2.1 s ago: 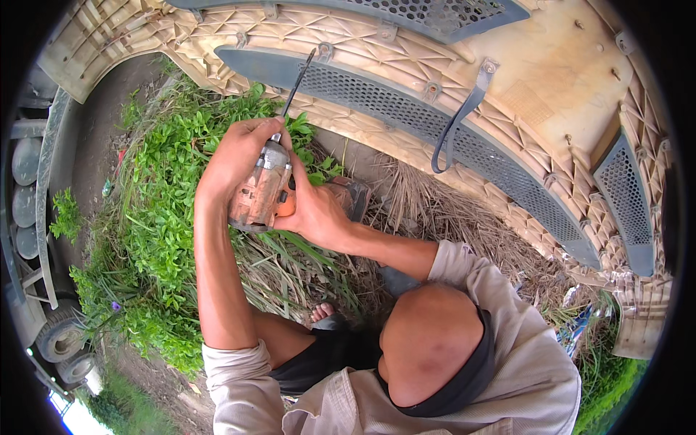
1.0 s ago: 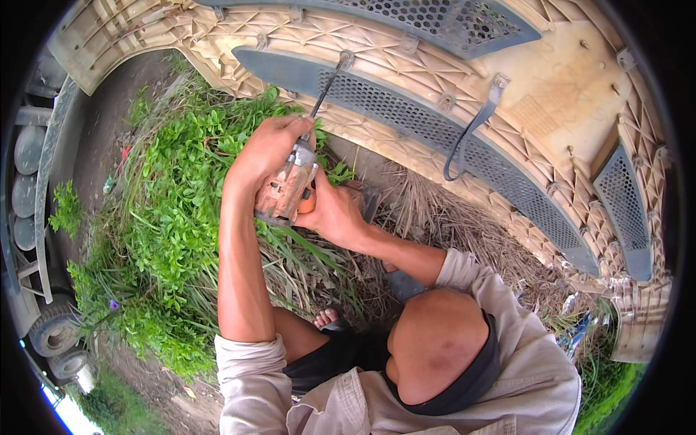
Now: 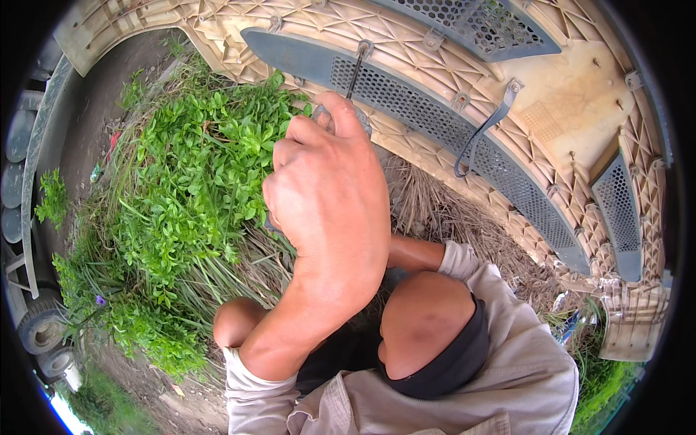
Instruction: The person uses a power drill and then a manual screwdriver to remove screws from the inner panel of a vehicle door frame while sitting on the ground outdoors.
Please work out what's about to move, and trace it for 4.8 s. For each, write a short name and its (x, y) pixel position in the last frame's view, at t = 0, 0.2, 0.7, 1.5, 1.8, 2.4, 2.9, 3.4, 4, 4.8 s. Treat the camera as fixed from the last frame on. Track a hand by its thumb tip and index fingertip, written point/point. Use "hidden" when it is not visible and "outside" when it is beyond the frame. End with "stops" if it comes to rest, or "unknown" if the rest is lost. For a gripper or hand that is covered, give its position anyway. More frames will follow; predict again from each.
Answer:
orange cordless drill with long bit: (332, 125) (295, 154) (295, 147) (294, 134) (285, 155) (280, 161) (282, 166) (288, 184) (285, 234) (371, 235)
left hand: (323, 151)/(296, 122) (307, 153)/(268, 115) (309, 143)/(272, 109) (308, 141)/(277, 106) (296, 144)/(269, 116) (298, 152)/(266, 113) (294, 152)/(267, 123) (299, 155)/(270, 120) (292, 246)/(264, 191) (372, 225)/(370, 213)
right hand: (260, 203)/(270, 162) (270, 206)/(286, 178) (265, 204)/(283, 177) (261, 197)/(274, 174) (254, 200)/(272, 169) (255, 208)/(271, 172) (262, 213)/(272, 173) (361, 59)/(361, 51) (403, 119)/(397, 104) (452, 204)/(446, 187)

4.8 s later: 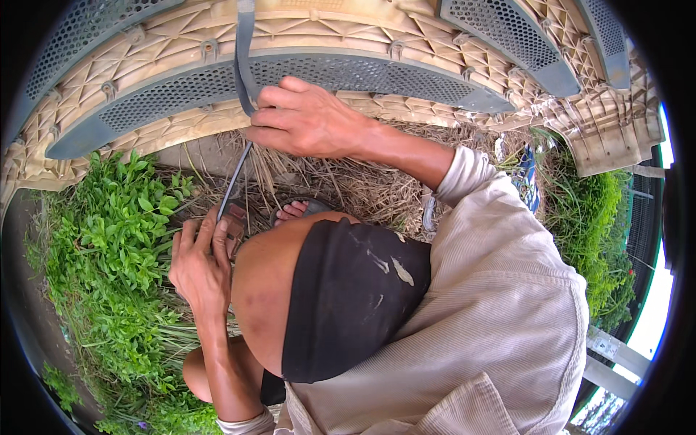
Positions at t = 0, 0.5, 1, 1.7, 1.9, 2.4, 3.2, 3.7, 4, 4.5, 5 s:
orange cordless drill with long bit: (226, 231) (219, 226) (216, 228) (194, 266) (178, 271) (153, 234) (147, 240) stops
left hand: (218, 223)/(213, 211) (170, 227)/(177, 234) (166, 230)/(170, 238) (150, 234)/(154, 238) (130, 234)/(143, 243) (120, 201)/(125, 202) (115, 207)/(121, 215) (115, 209)/(121, 214) (116, 209)/(122, 215) (117, 207)/(123, 216) (118, 205)/(119, 210)
right hand: (280, 143)/(259, 133) (458, 162)/(460, 157) (512, 173)/(515, 170) (219, 245)/(178, 214) (203, 275)/(167, 242) (172, 253)/(147, 213) (161, 258)/(149, 224) stops

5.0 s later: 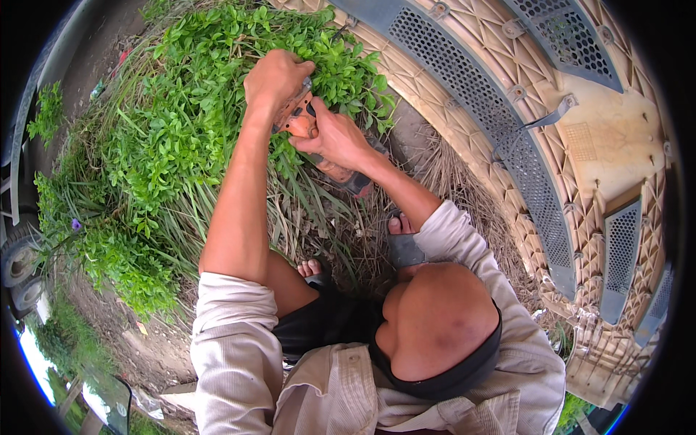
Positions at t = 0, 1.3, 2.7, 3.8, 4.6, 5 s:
orange cordless drill with long bit: (301, 121) (272, 105) (280, 123) (258, 126) (251, 104) (248, 102)
left hand: (311, 66)/(300, 69) (274, 67)/(245, 77) (269, 89)/(260, 87) (249, 96)/(235, 93) (210, 79)/(248, 67) (206, 80)/(242, 65)
right hand: (294, 143)/(313, 110) (261, 130)/(282, 104) (371, 24)/(364, 23) (333, 21)/(330, 25) outside outside

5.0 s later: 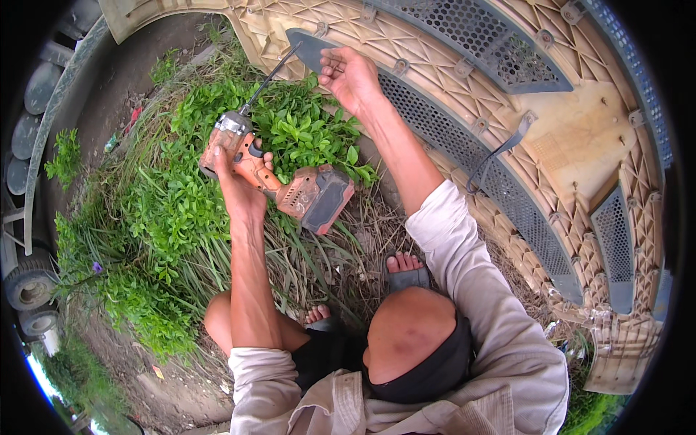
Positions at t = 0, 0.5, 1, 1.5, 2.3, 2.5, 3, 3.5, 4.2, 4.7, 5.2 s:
orange cordless drill with long bit: (253, 167) (264, 134) (264, 135) (262, 133) (246, 112) (249, 105) (251, 103) (252, 109) (249, 115) (247, 119) (247, 122)
left hand: (217, 149)/(246, 135) (235, 110)/(251, 103) (237, 112)/(253, 104) (245, 109)/(249, 104) (231, 85)/(238, 81) (247, 81)/(244, 82) (250, 80)/(242, 82) (253, 79)/(238, 76) (242, 85)/(242, 87) (236, 92)/(236, 91) (243, 90)/(242, 89)
right hand: (332, 48)/(322, 53) (298, 40)/(292, 46) (301, 41)/(289, 49) (303, 40)/(291, 46) (300, 31)/(290, 38) (306, 29)/(294, 36) (304, 28)/(295, 33) (307, 27)/(300, 36) (305, 27)/(294, 35) (324, 34)/(329, 32) (328, 33)/(324, 28)

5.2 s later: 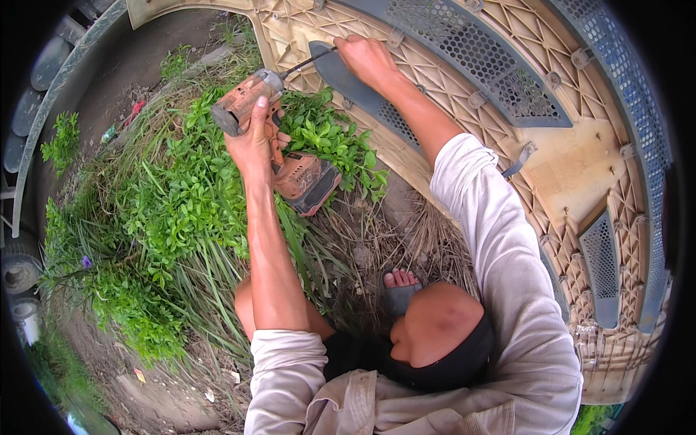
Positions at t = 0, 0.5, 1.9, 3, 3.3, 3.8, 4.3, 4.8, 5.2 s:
orange cordless drill with long bit: (270, 130) (269, 141) (421, 267) (483, 298) stops
left hand: (266, 97)/(261, 96) (266, 108)/(263, 105) (433, 222)/(435, 237) (579, 422)/(568, 422) (582, 414)/(560, 414) (582, 410)/(567, 418) (565, 375)/(562, 369) outside (544, 431)/(545, 419)
right hand: (347, 51)/(343, 45) (351, 48)/(349, 46) (557, 372)/(549, 374) (517, 372)/(520, 373) (524, 388)/(526, 389) (522, 384)/(523, 385) (553, 387)/(554, 387) (594, 365)/(595, 366) (624, 359)/(627, 350)

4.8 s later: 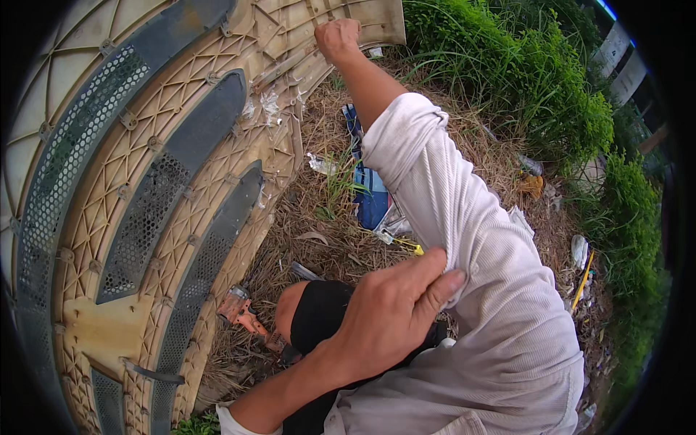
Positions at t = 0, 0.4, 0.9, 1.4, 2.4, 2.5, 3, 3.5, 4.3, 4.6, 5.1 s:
orange cordless drill with long bit: (249, 320) (249, 320) (249, 320) (251, 318) (277, 327) (287, 286) (285, 280) (299, 301) (334, 291) stops
orange and black handled screwdriver: (392, 166) (392, 166) (392, 166) (392, 166) (392, 166) (392, 166) (392, 166) (392, 166) (392, 166) (397, 150) (312, 199)
left hand: (460, 285)/(431, 289) (284, 417)/(279, 392) (186, 348)/(200, 353) (230, 301)/(216, 296) (195, 279)/(207, 265) (202, 256)/(213, 247) (206, 248)/(218, 241) (234, 269)/(246, 266) (256, 295)/(260, 291) (261, 294)/(264, 289) (251, 282)/(249, 276)
right hand: (328, 45)/(330, 40) (212, 65)/(190, 83) (103, 293)/(93, 321) (256, 323)/(264, 317) (289, 346)/(263, 314) (284, 315)/(272, 294) (281, 304)/(271, 291) (311, 304)/(287, 274) (399, 165)/(409, 159) (401, 159)/(417, 144) (323, 212)/(319, 206)

